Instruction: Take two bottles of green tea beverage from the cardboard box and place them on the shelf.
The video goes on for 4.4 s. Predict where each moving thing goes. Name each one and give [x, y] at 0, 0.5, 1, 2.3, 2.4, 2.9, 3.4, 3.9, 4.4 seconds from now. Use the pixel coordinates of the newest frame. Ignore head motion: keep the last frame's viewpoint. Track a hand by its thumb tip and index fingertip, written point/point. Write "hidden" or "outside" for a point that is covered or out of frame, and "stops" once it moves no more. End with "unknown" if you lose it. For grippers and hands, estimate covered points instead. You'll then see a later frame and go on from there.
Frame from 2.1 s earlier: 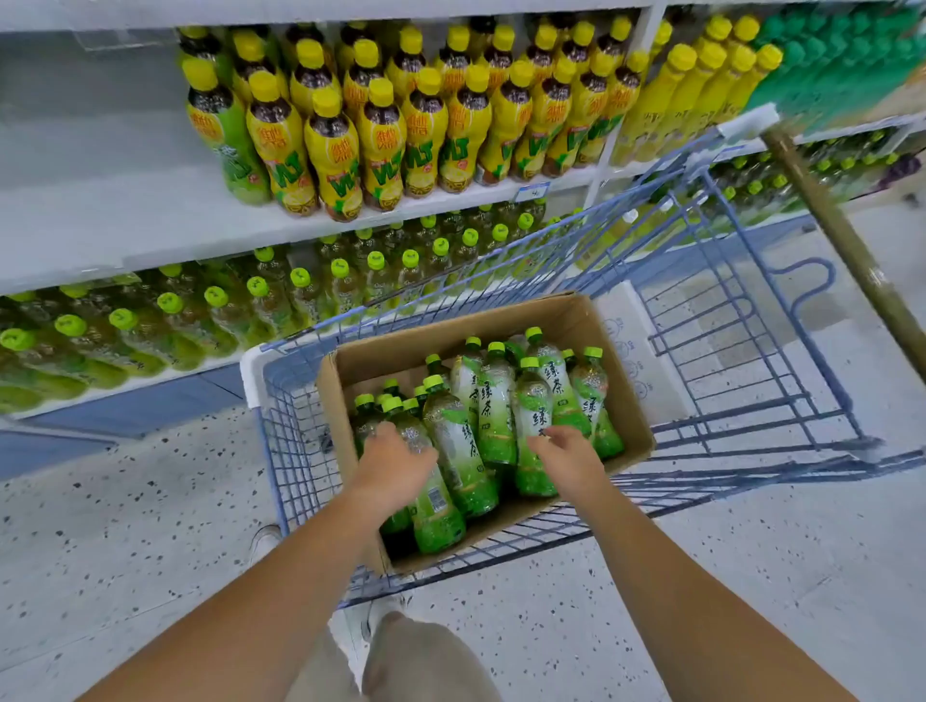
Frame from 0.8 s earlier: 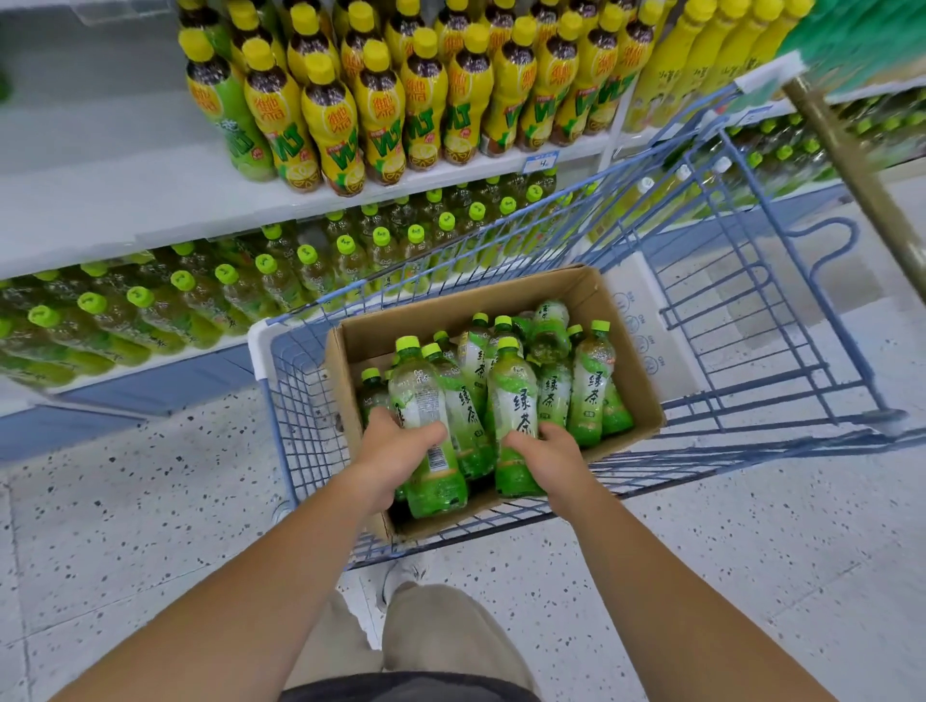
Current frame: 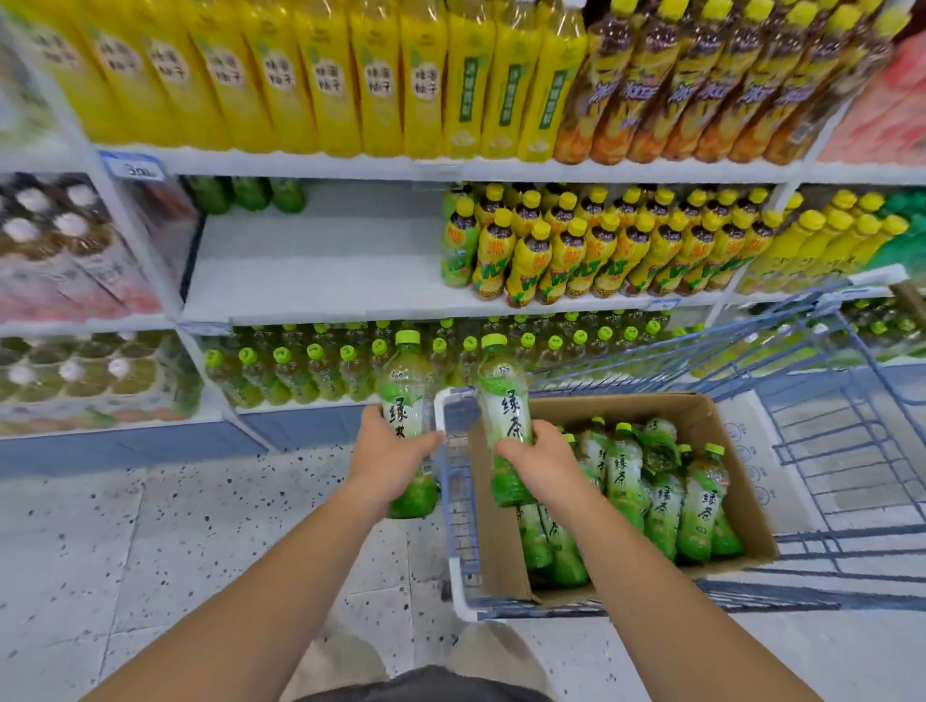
green tea bottle: [409, 423] [234, 334] [256, 274] [288, 238] [290, 238] [304, 211] [313, 182] [313, 170] [311, 169]
green tea bottle: [505, 420] [335, 325] [333, 263] [351, 241] [350, 242] [353, 218] [356, 183] [352, 169] [347, 167]
left hand: [437, 421]/[382, 402] [272, 355]/[249, 336] [288, 296]/[264, 280] [313, 278]/[295, 240] [311, 279]/[295, 245] [322, 249]/[308, 234] [326, 214]/[318, 208] [330, 202]/[317, 209] [327, 201]/[317, 206]
right hand: [491, 437]/[500, 428] [321, 346]/[341, 340] [324, 284]/[337, 282] [336, 266]/[353, 245] [336, 272]/[351, 250] [342, 249]/[358, 231] [346, 214]/[360, 198] [346, 202]/[356, 186] [341, 198]/[350, 184]

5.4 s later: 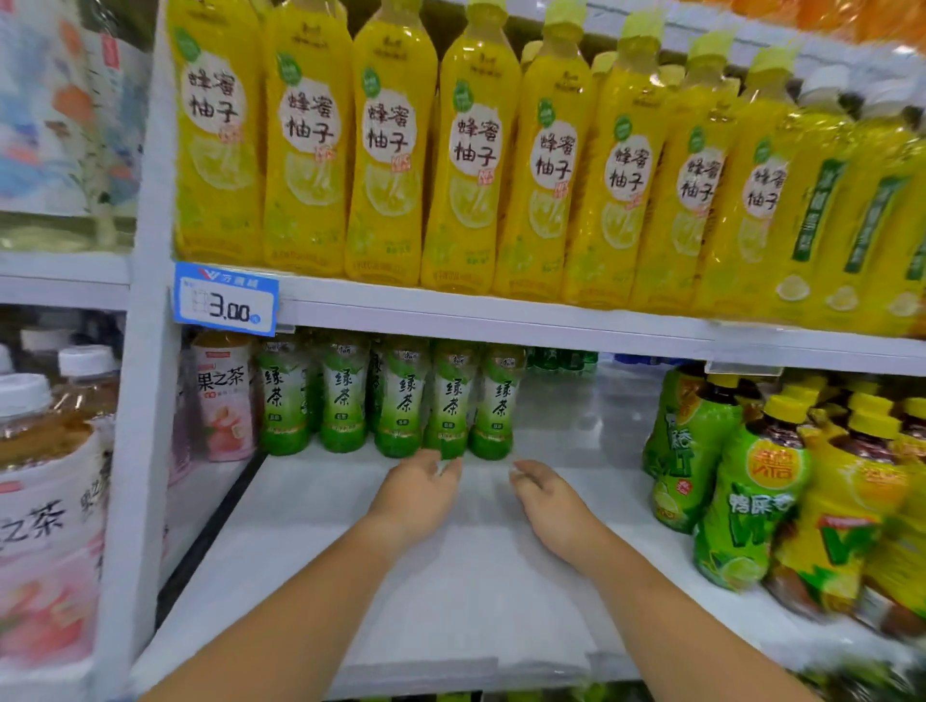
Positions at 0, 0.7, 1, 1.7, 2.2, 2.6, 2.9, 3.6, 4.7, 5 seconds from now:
green tea bottle: hidden hidden hidden hidden hidden hidden hidden hidden [475, 645] [509, 511]
green tea bottle: hidden hidden hidden hidden hidden hidden hidden hidden [670, 597] [638, 507]
left hand: [452, 459]/[440, 452] [486, 493]/[468, 514] [777, 476]/[688, 525] unknown
right hand: [516, 471]/[512, 462] [626, 531]/[609, 529] outside unknown

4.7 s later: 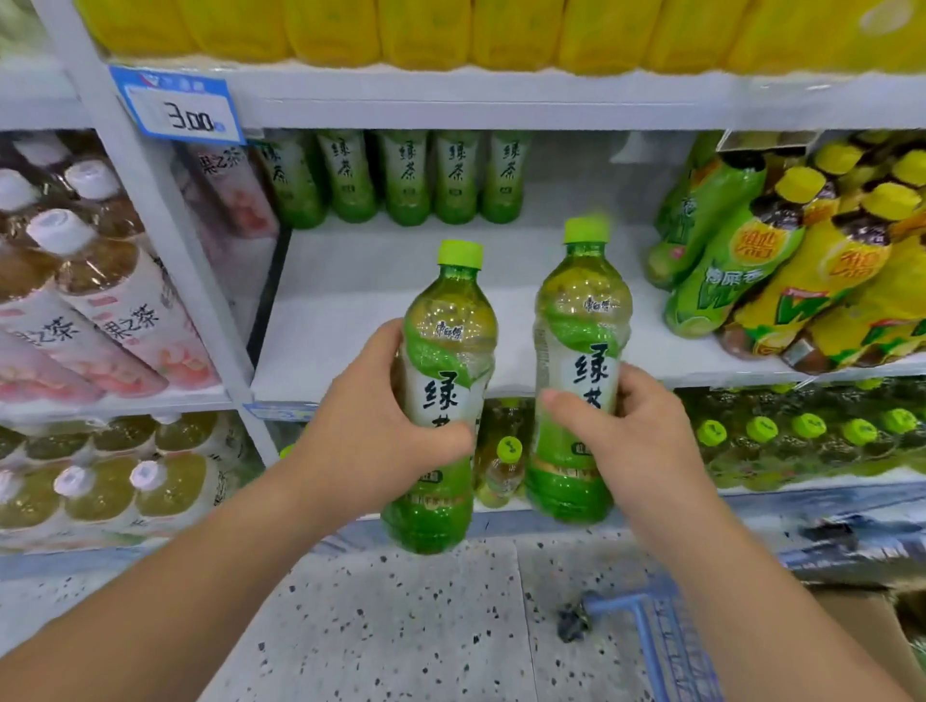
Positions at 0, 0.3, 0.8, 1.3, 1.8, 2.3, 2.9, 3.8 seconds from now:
green tea bottle: [441, 398] [484, 301] [514, 237] [524, 222] [558, 169] [566, 152] [559, 142] [558, 160]
green tea bottle: [577, 373] [599, 291] [615, 255] [612, 240] [618, 178] [620, 155] [612, 145] [604, 181]
left hand: [470, 438]/[454, 349] [509, 332]/[493, 259] [533, 283]/[506, 207] [527, 308]/[513, 272] [554, 244]/[537, 224] [564, 210]/[542, 210] [562, 198]/[534, 201] [555, 202]/[530, 200]
right hand: [542, 394]/[556, 383] [564, 316]/[586, 301] [574, 295]/[597, 257] [563, 304]/[588, 281] [579, 239]/[605, 225] [588, 209]/[612, 198] [581, 196]/[599, 182] [596, 207]/[603, 206]

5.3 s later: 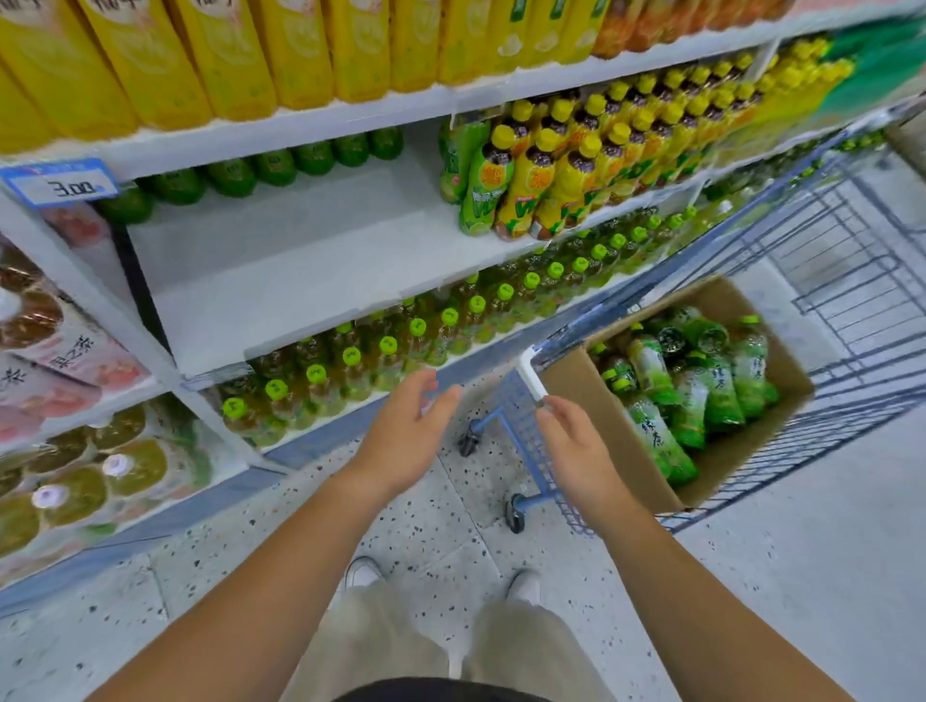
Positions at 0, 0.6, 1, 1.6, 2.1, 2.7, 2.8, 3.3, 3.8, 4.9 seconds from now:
green tea bottle: [651, 366] [651, 366] [651, 366] [657, 367] [659, 368] [674, 370] [679, 369] [667, 362] [569, 366] [210, 287]
green tea bottle: [690, 401] [690, 401] [690, 401] [695, 400] [694, 405] [709, 405] [707, 404] [699, 376] [620, 363] [278, 267]
left hand: [460, 383]/[443, 363] [686, 384]/[652, 375] [696, 364]/[667, 366] [667, 368]/[644, 375] [671, 369]/[653, 372] [682, 374]/[661, 371] [688, 373]/[661, 371] [666, 376]/[646, 362] [562, 384]/[541, 364] [228, 291]/[214, 268]
right hand: [546, 409]/[550, 394] [748, 402]/[737, 393] [751, 390]/[744, 388] [691, 405]/[698, 416] [685, 409]/[695, 412] [686, 397]/[682, 399] [689, 397]/[683, 397] [676, 377]/[677, 371] [592, 369]/[595, 356] [264, 271]/[275, 243]

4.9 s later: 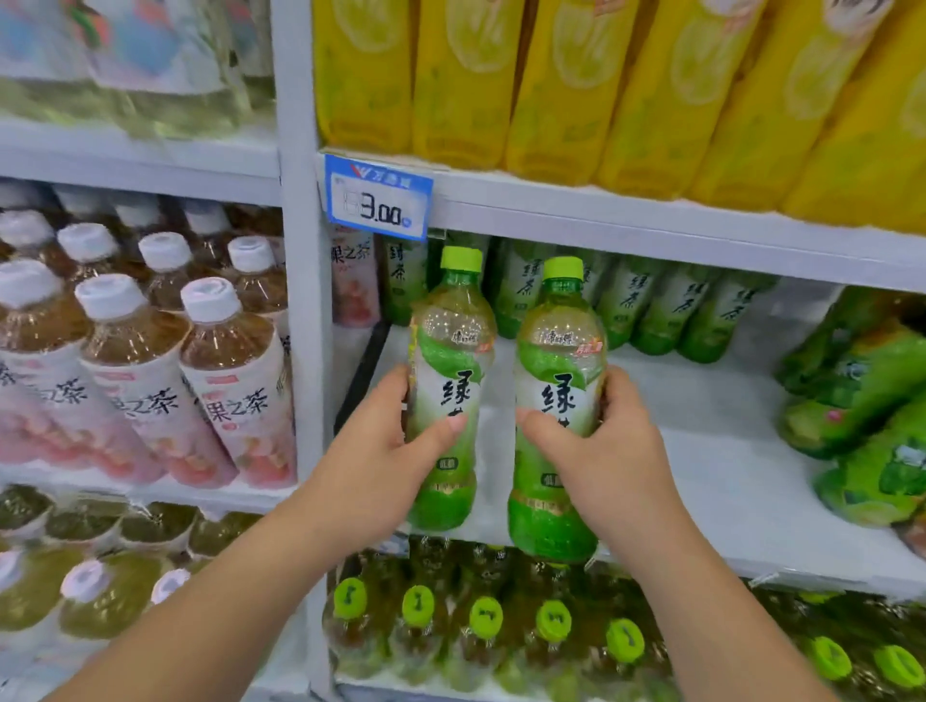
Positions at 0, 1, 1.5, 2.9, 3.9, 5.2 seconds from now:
green tea bottle: [447, 391] [422, 356] [411, 296] stops
green tea bottle: [557, 410] [511, 358] [480, 295] [468, 297] stops
left hand: [457, 414]/[459, 375] [446, 395]/[415, 375] [429, 342]/[406, 328] [412, 343]/[407, 347] [484, 541]/[462, 522] unknown
right hand: [520, 409]/[556, 378] [486, 409]/[503, 380] [462, 340]/[480, 326] [465, 343]/[476, 333] [677, 547]/[649, 512] unknown

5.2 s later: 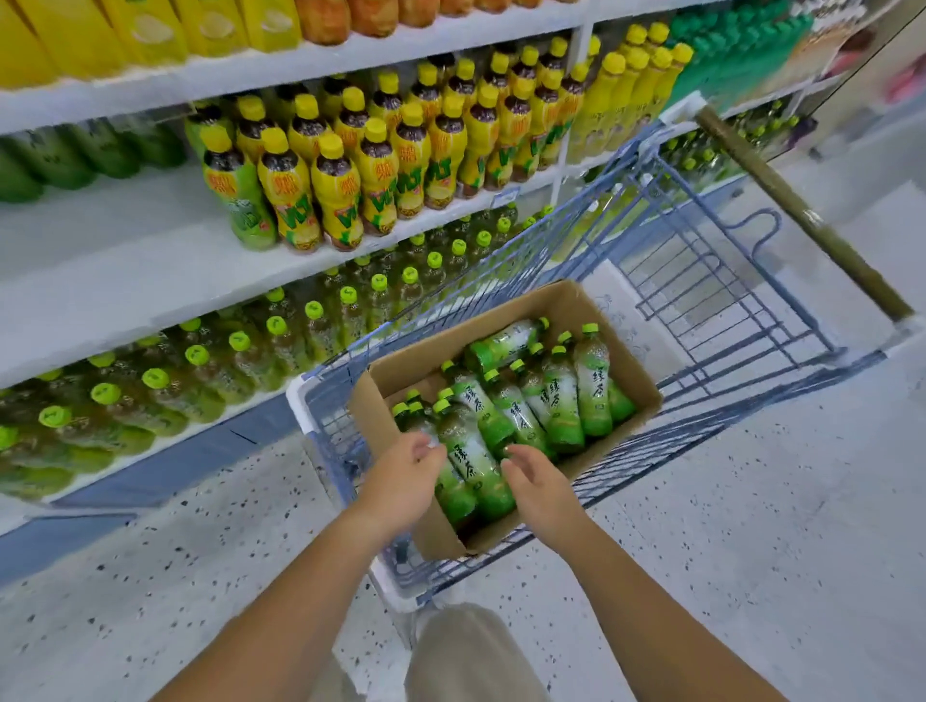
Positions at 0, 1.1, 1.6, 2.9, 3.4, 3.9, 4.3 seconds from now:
green tea bottle: [441, 475] [428, 438] [448, 452] [212, 438] outside outside outside
green tea bottle: [473, 460] [509, 429] [501, 437] [322, 410] [83, 371] outside outside
left hand: [441, 437]/[434, 428] [471, 476]/[429, 425] [482, 456]/[431, 447] [238, 431]/[199, 397] outside outside outside
right hand: [504, 458]/[508, 445] [508, 439]/[512, 429] [499, 435]/[501, 427] [292, 427]/[301, 410] [64, 395]/[74, 373] outside outside

